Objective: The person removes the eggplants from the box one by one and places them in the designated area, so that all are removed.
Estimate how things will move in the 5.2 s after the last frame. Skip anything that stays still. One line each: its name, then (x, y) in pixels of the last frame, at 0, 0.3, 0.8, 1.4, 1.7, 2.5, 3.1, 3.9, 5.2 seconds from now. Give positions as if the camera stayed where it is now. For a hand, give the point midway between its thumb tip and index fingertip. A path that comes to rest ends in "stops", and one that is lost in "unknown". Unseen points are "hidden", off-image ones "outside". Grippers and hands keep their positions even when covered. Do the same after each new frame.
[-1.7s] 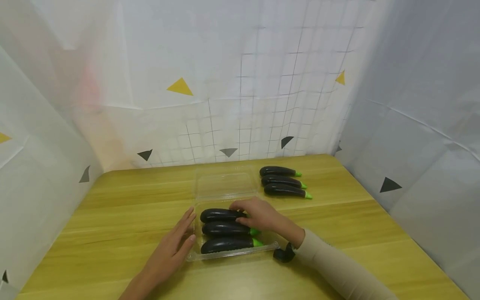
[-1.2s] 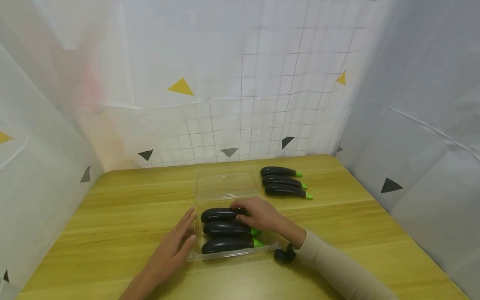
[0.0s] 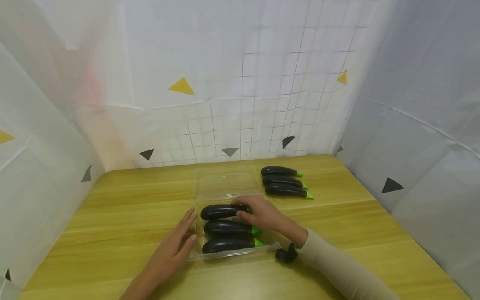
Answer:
dark purple eggplant with green stem: (227, 212) (227, 210) (228, 205) (235, 195) (241, 193) (255, 193) (263, 191) (267, 188) (277, 184)
right hand: (238, 210) (238, 209) (241, 205) (249, 195) (254, 194) (268, 194) (276, 193) (280, 191) (290, 186)

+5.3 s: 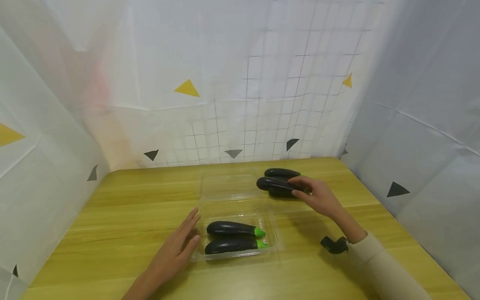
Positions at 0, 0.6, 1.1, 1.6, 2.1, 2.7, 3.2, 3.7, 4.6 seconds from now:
dark purple eggplant with green stem: (282, 187) (288, 191) (292, 194) (292, 197) (292, 201) stops
right hand: (295, 188) (301, 190) (306, 194) (306, 198) (305, 201) (305, 203) (305, 203) (304, 203) (302, 197)

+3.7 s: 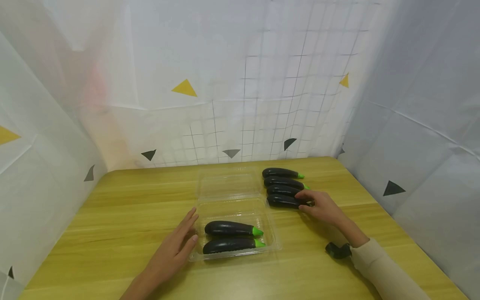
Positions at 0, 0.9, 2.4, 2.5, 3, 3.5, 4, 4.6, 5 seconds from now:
right hand: (302, 203) (299, 196) (271, 195) (269, 196) (262, 199) (256, 206) (250, 212) (243, 219) (241, 221)

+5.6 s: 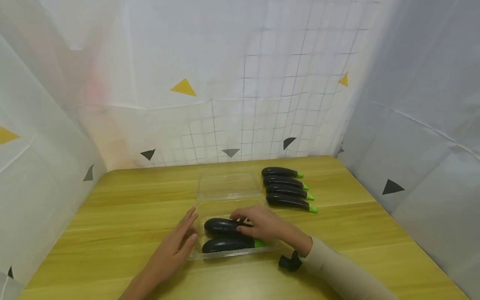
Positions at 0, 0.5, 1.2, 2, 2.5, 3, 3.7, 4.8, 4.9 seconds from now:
dark purple eggplant with green stem: (231, 226) (230, 226) (230, 224) (230, 223) (229, 221) (229, 216) (239, 208) (253, 206) (253, 206)
right hand: (238, 224) (238, 227) (238, 223) (238, 222) (238, 221) (238, 217) (248, 210) (262, 207) (262, 207)

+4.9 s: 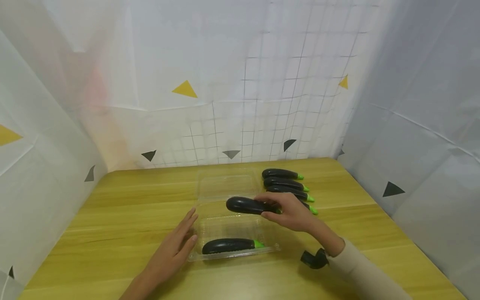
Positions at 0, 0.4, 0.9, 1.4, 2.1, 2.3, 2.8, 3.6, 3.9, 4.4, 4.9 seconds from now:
dark purple eggplant with green stem: (253, 207) (259, 205) (265, 204) (273, 204) (282, 203) (286, 203) (292, 204) (292, 207) (293, 208) stops
right hand: (263, 208) (268, 207) (273, 206) (282, 206) (291, 206) (294, 206) (301, 206) (302, 209) stops

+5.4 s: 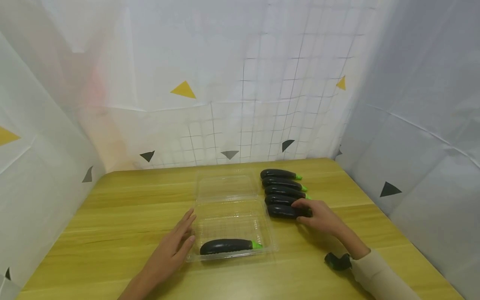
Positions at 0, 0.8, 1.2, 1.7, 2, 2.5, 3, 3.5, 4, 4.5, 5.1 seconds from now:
right hand: (300, 213) (300, 212) (299, 206) (289, 197) (282, 198) (270, 198) (257, 203) (246, 217) (238, 229) (234, 238) (234, 241)

